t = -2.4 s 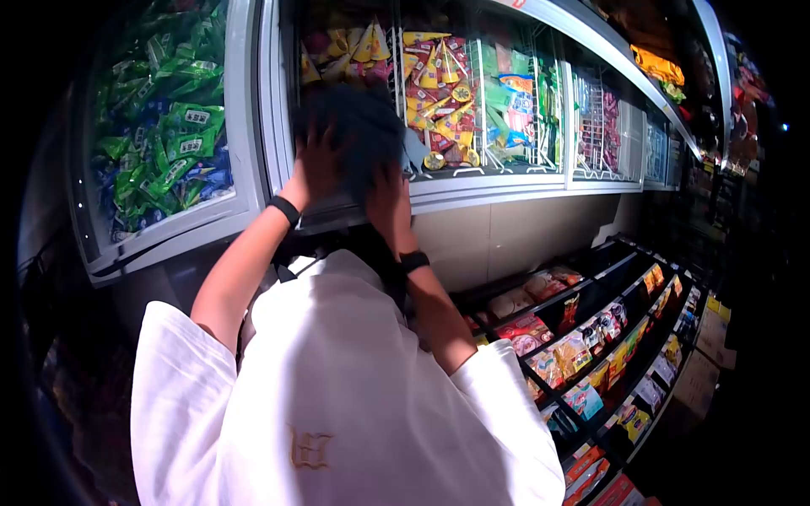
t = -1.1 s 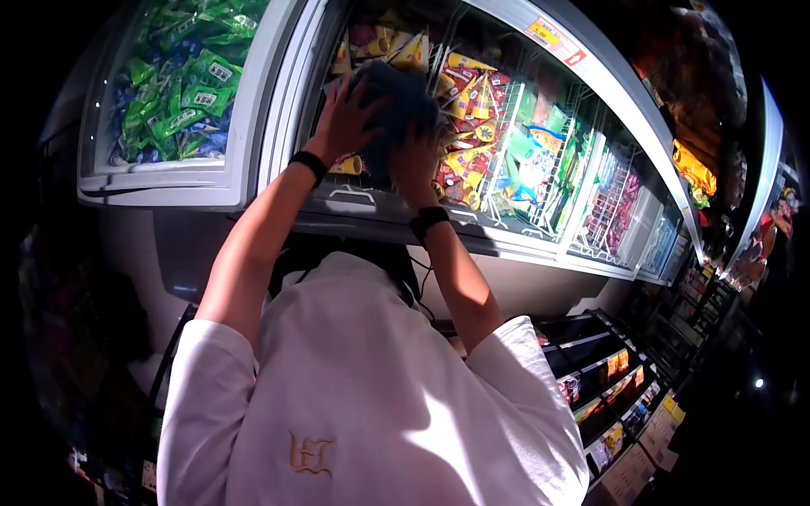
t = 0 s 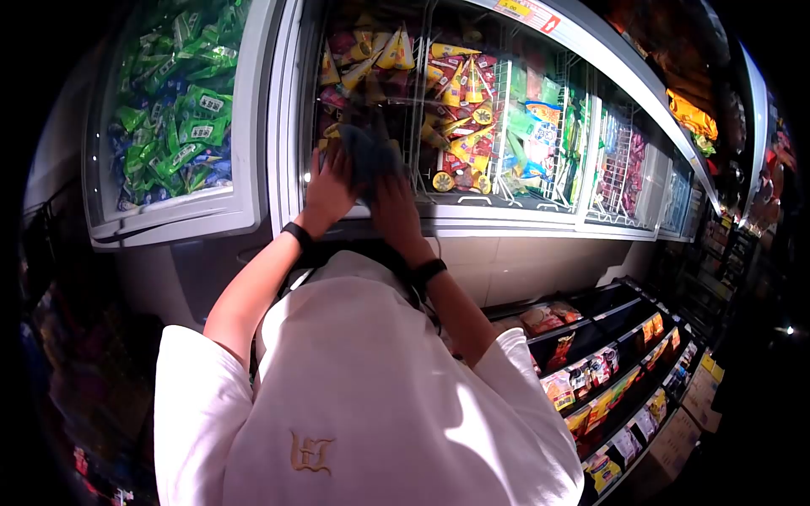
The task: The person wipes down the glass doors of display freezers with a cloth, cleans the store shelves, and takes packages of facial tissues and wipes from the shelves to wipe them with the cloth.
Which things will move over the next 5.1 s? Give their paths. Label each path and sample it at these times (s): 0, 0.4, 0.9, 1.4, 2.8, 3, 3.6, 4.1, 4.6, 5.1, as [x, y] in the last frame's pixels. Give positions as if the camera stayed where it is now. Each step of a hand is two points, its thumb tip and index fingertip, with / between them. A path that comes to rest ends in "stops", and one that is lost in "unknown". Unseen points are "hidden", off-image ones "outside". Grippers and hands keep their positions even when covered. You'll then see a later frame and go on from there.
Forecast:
blue cleaning cloth: [367, 157] [388, 124] [383, 142] [394, 125] [464, 115] [454, 121] [456, 201] [557, 247] [578, 239] [635, 244]
left hand: [361, 182]/[351, 146] [361, 114]/[364, 89] [359, 155]/[370, 125] [378, 144]/[386, 105] [447, 139]/[445, 109] [439, 164]/[438, 133] [429, 246]/[437, 222] [528, 256]/[548, 245] [570, 255]/[580, 248] [626, 248]/[634, 246]
right hand: [376, 201]/[379, 175] [393, 152]/[400, 131] [406, 195]/[409, 167] [398, 184]/[411, 156] [478, 124]/[484, 117] [455, 153]/[463, 134] [446, 234]/[449, 227] [542, 263]/[550, 259] [565, 233]/[562, 225] [631, 245]/[629, 238]

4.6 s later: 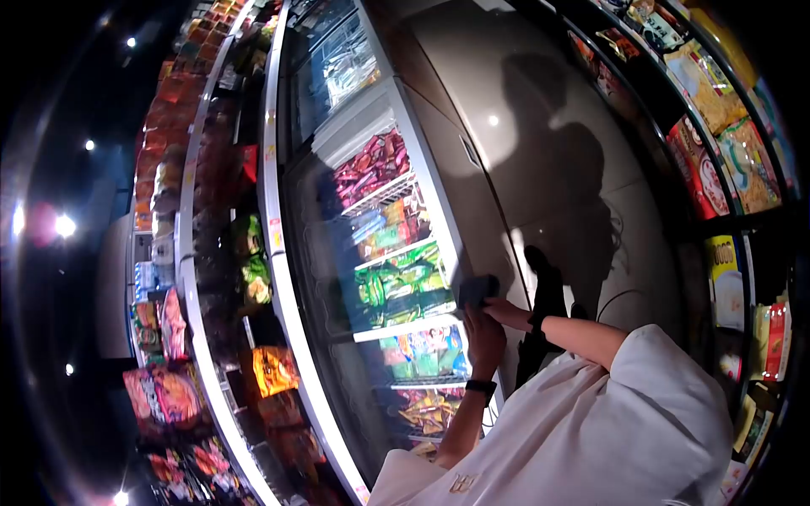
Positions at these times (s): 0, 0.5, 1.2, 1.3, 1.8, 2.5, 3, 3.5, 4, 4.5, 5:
blue cleaning cloth: [477, 291] [421, 138] [396, 96] [393, 86] [390, 79] [372, 42] [371, 28] [365, 14] outside outside outside
left hand: [494, 323]/[481, 307] [437, 163]/[423, 148] [413, 114]/[398, 106] [409, 103]/[394, 100] [403, 83]/[388, 82] [382, 48]/[370, 48] [381, 28]/[372, 29] [374, 13]/[367, 14] outside outside outside
right hand: [482, 308]/[478, 307] [427, 144]/[424, 149] [396, 100]/[399, 92] [394, 86]/[397, 83] [392, 80]/[398, 81] [373, 42]/[380, 39] [370, 26]/[373, 30] [365, 13]/[368, 15] [355, 1]/[359, 2] outside outside

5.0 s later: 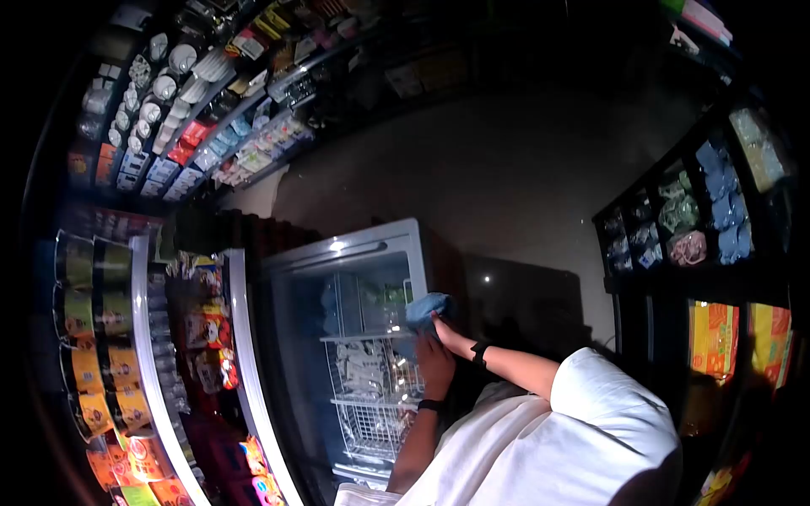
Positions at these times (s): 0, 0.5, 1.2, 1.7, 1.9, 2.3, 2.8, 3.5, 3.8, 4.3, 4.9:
blue cleaning cloth: [429, 310] [417, 209] [509, 36] [587, 1] outside hidden [744, 85] hidden hidden hidden hidden
left hand: [447, 345]/[429, 331] [433, 241]/[419, 220] [515, 51]/[516, 33] [574, 8]/outside [614, 5]/outside unknown
right hand: [433, 310]/[425, 316] [409, 213]/[413, 221] [517, 46]/[506, 43] [590, 12]/[595, 8] [630, 3]/outside unknown

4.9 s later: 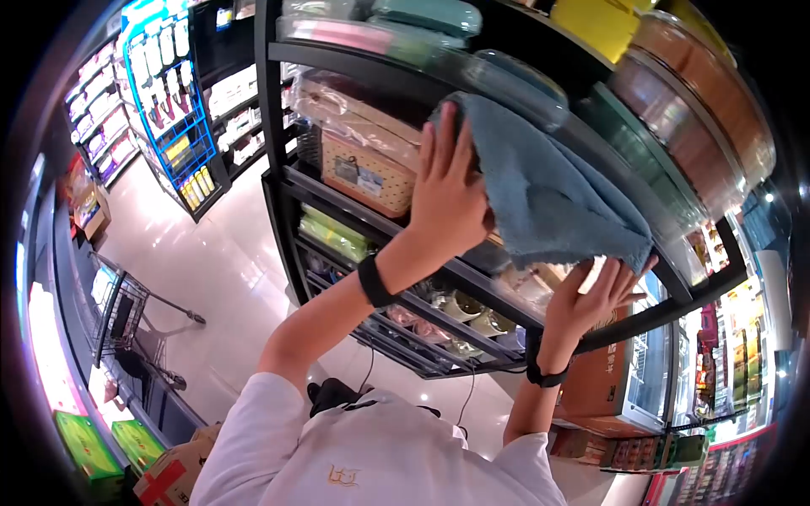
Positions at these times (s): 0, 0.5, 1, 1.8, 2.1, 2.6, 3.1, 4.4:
blue cleaning cloth: [547, 190] [431, 143] [344, 105] [315, 123] [303, 140] [291, 136] [304, 148] [163, 225]
left hand: [495, 201]/[501, 153] [401, 150]/[386, 101] [329, 113]/[303, 71] [292, 153]/[283, 126] [295, 192]/[292, 162] [302, 167]/[306, 138] [284, 201]/[296, 173] [163, 237]/[157, 219]
right hand: [591, 261]/[611, 240] [472, 195]/[488, 160] [398, 155]/[402, 145] [321, 126]/[346, 103] [275, 110]/[311, 78] [267, 114]/[293, 91] [264, 124]/[292, 100] [160, 227]/[175, 211]

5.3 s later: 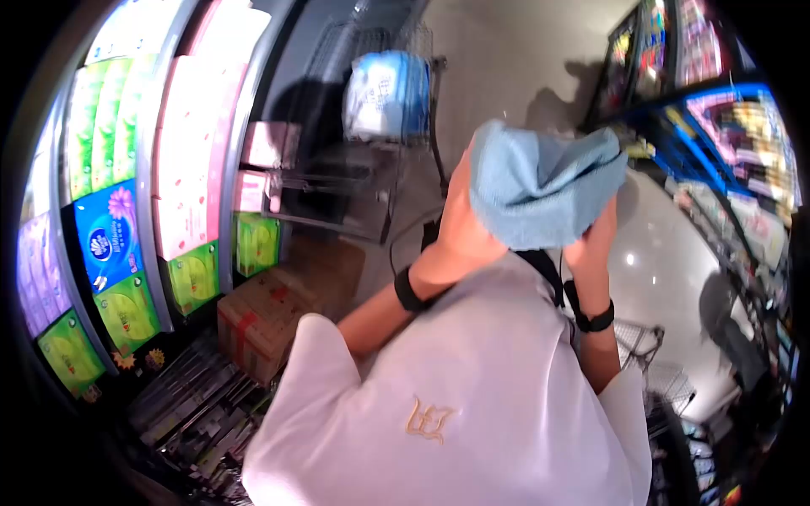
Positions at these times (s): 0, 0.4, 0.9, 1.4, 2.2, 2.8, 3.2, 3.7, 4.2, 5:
blue cleaning cloth: [542, 186] [469, 5] outside outside outside outside outside hidden hidden hidden
left hand: [531, 205]/[515, 151] [463, 27]/[436, 3] outside outside outside outside outside unknown
right hand: [558, 202]/[582, 168] [492, 9]/outside outside outside outside outside outside unknown

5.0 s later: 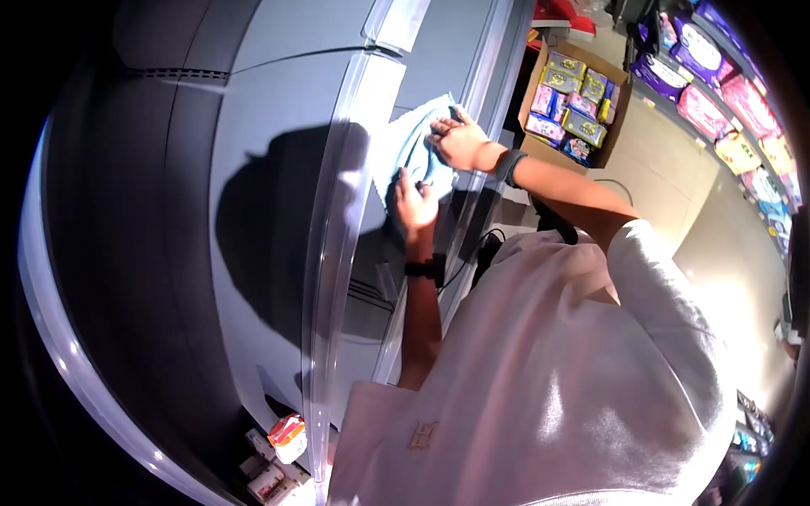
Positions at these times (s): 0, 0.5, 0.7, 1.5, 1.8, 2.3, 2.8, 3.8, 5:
blue cleaning cloth: [414, 152] [408, 154] [417, 127] [438, 113] [582, 71] hidden hidden hidden hidden
left hand: [423, 184]/[398, 166] [443, 186]/[418, 176] [447, 159]/[419, 148] [462, 138]/[450, 127] [608, 123]/[606, 99] unknown
right hand: [441, 151]/[430, 135] [441, 158]/[429, 143] [439, 127]/[433, 110] [454, 133]/[452, 141] [577, 97]/[559, 92] [769, 167]/[760, 160] unknown

